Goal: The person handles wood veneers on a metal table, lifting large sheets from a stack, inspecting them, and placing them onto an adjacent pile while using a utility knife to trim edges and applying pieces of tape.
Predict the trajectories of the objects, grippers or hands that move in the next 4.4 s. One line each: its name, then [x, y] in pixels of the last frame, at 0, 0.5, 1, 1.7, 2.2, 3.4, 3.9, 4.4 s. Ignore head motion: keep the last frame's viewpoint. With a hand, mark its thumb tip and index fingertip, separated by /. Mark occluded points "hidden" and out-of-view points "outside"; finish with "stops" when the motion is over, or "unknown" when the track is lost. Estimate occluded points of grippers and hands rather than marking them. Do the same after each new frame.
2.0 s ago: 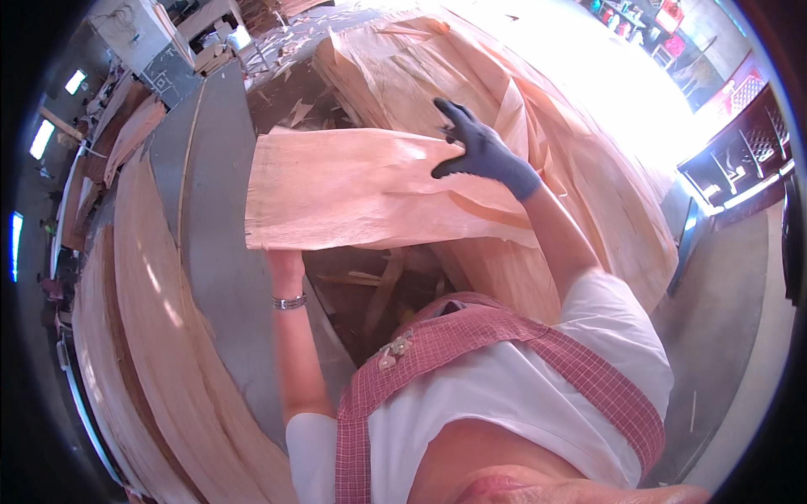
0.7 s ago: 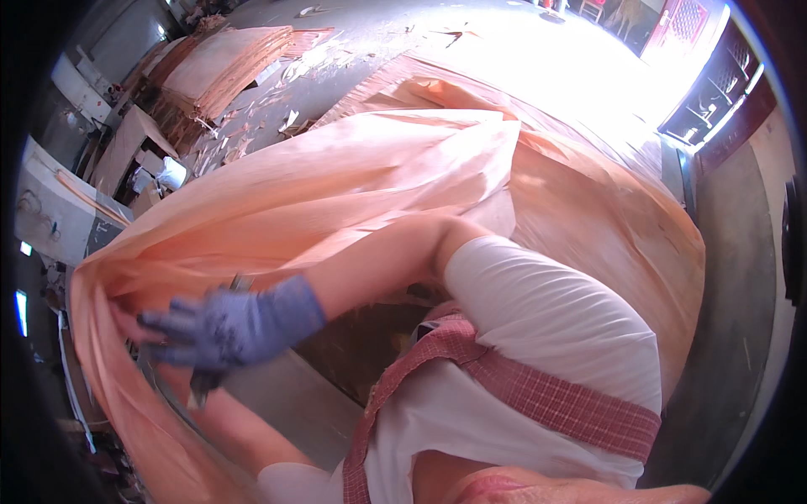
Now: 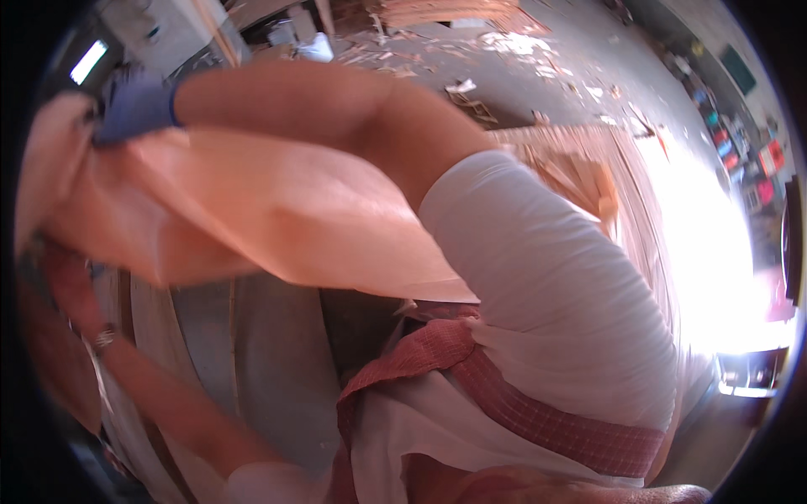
large thin wood veneer sheet: [277, 214] [274, 105] [399, 57] [242, 383] [222, 430] [258, 484] outside outside
dark utility knife: hidden hidden hidden hidden [254, 275] outside outside outside
left hand: [87, 272]/[89, 249] [317, 122]/[328, 109] [391, 79]/[398, 73] [167, 479]/[170, 467] outside outside outside unknown

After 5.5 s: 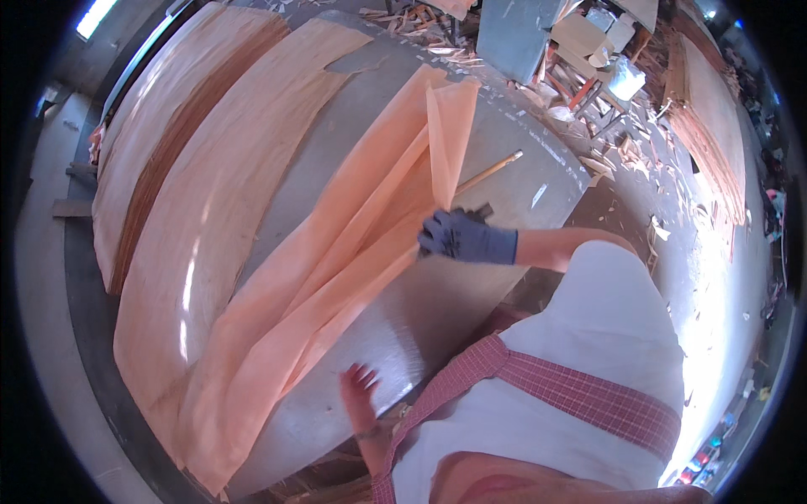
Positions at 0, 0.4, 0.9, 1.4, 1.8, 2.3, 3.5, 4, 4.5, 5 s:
large thin wood veneer sheet: [334, 258] [384, 224] [403, 207] [438, 242] [398, 201] [379, 206] [383, 111] [369, 120] [380, 127] [417, 175]
long thin bamboo stick: [485, 174] [501, 167] [516, 161] [502, 108] [429, 45] [410, 40] [385, 110] [358, 135] [452, 66] hidden
dark utility knife: [454, 229] [523, 163] [538, 155] hidden hidden hidden hidden hidden hidden hidden
left hand: [343, 374]/[359, 366] [410, 284]/[412, 280] [432, 217]/[425, 221] [514, 323]/[507, 319] [490, 255]/[487, 255] [516, 284]/[521, 290] [346, 74]/[321, 75] [345, 73]/[339, 72] [442, 106]/[438, 101] [475, 131]/[474, 135]
right hand: [434, 255]/[435, 246] [509, 169]/[505, 159] [537, 156]/[519, 143] [519, 100]/[507, 95] [441, 39]/[435, 35] [420, 30]/[416, 28] [450, 44]/[440, 40] [459, 52]/[452, 51] [460, 55]/[456, 56] [465, 55]/[455, 58]

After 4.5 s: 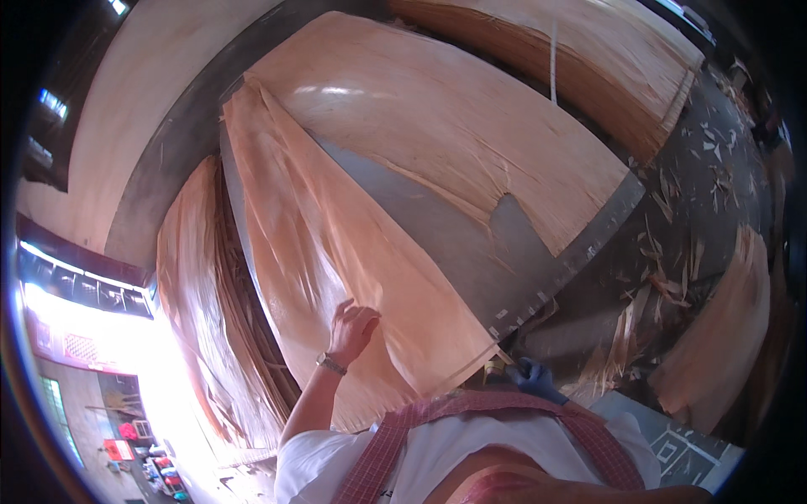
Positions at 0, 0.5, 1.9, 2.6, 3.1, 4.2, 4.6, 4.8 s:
large thin wood veneer sheet: [340, 252] [326, 281] [344, 223] [320, 235] [327, 223] [336, 226] [339, 238] [351, 239]
long thin bamboo stick: [503, 357] hidden hidden hidden hidden hidden hidden [529, 308]
left hand: [373, 318]/[377, 316] [369, 347]/[367, 345] [323, 308]/[317, 312] [318, 331]/[317, 332] [317, 342]/[317, 342] [335, 364]/[334, 365] [344, 365]/[337, 370] [342, 364]/[335, 368]
right hand: [510, 370]/[517, 365] [500, 375]/[504, 363] [496, 260]/[504, 259] [475, 280]/[483, 274] [500, 272]/[507, 270] [532, 286]/[539, 283] [519, 308]/[530, 299] [536, 321]/[546, 319]

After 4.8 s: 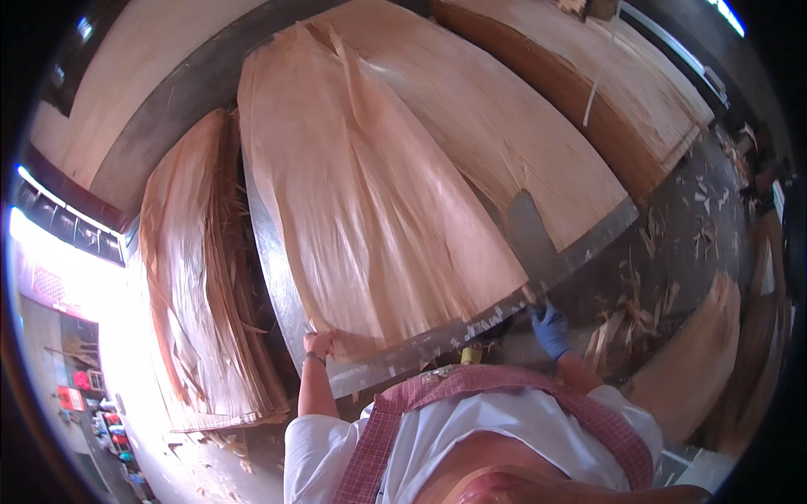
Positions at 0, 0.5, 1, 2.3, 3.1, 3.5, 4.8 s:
large thin wood veneer sheet: [366, 208] [402, 202] [401, 202] [395, 198] [390, 204] [382, 199] [392, 199]
long thin bamboo stick: [530, 296] [520, 172] [448, 162] [436, 159] [418, 156] [410, 149] [420, 156]
left hand: [334, 331]/[325, 335] [327, 330]/[324, 333] [317, 309]/[317, 314] [311, 279]/[311, 289] [333, 295]/[330, 300] [328, 290]/[327, 296] [322, 289]/[320, 294]
right hand: [535, 308]/[543, 308] [590, 275]/[599, 273] [511, 280]/[531, 268] [501, 263]/[514, 251] [523, 282]/[535, 272] [516, 272]/[526, 260] [507, 261]/[517, 252]

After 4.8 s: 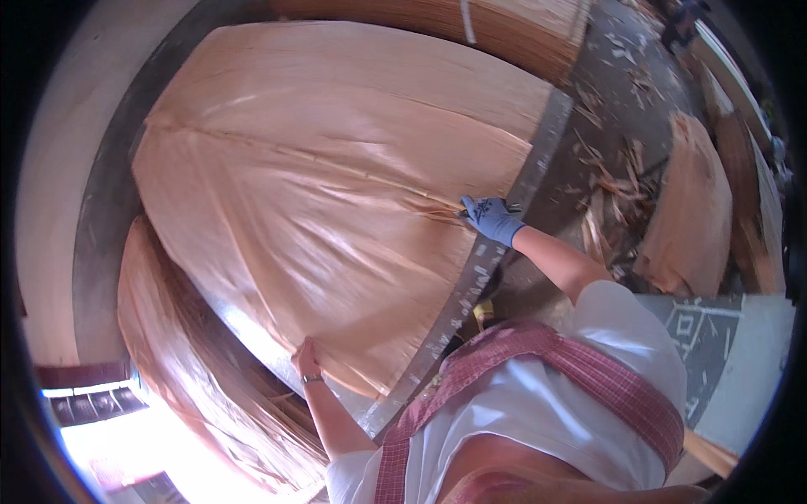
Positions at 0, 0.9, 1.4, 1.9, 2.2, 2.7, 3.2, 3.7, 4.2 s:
large thin wood veneer sheet: [322, 214] [314, 219] [318, 222] [328, 215] [325, 214] [326, 213] [332, 234] [376, 269] [338, 240]
long thin bamboo stick: [322, 161] [296, 159] [320, 169] [328, 167] [324, 168] [320, 169] [348, 179] [407, 196] [351, 182]
dark utility knife: [489, 212] [479, 201] [493, 209] [484, 208] [478, 209] [469, 214] [462, 212] hidden hidden
left hand: [310, 336]/[311, 342] [315, 341]/[316, 346] [319, 354]/[320, 357] [310, 355]/[314, 359] [307, 353]/[313, 360] [303, 354]/[305, 360] [320, 372]/[320, 382] [323, 381]/[319, 386] [347, 360]/[314, 368]
right hand: [463, 214]/[468, 200] [463, 203]/[462, 195] [467, 211]/[467, 201] [461, 221]/[471, 181] [452, 225]/[462, 186] [445, 221]/[460, 187] [446, 224]/[464, 189] [444, 225]/[462, 189] [451, 224]/[464, 197]

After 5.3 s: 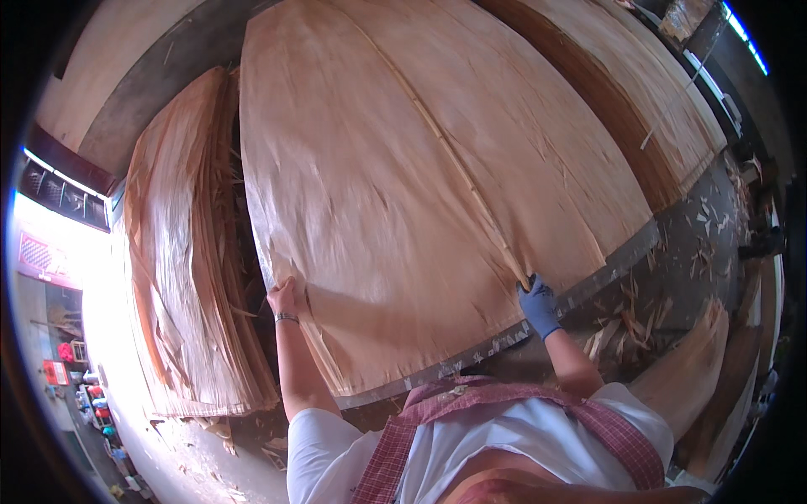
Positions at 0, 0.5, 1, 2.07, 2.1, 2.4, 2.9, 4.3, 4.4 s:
large thin wood veneer sheet: [397, 189] [397, 190] [394, 199] [410, 209] stops
long thin bamboo stick: [441, 139] [485, 162] [481, 170] [459, 196] [453, 194] [442, 182] [482, 167] stops
dark utility knife: hidden [535, 282] [532, 285] [525, 300] [516, 298] [500, 299] [590, 253] [606, 208] [591, 192]
right hand: [519, 284]/[531, 276] [517, 283]/[542, 270] [514, 287]/[543, 269] [507, 302]/[519, 289] [501, 301]/[513, 290] [499, 297]/[505, 282] [585, 252]/[594, 248] [604, 213]/[604, 201] [591, 196]/[586, 193]

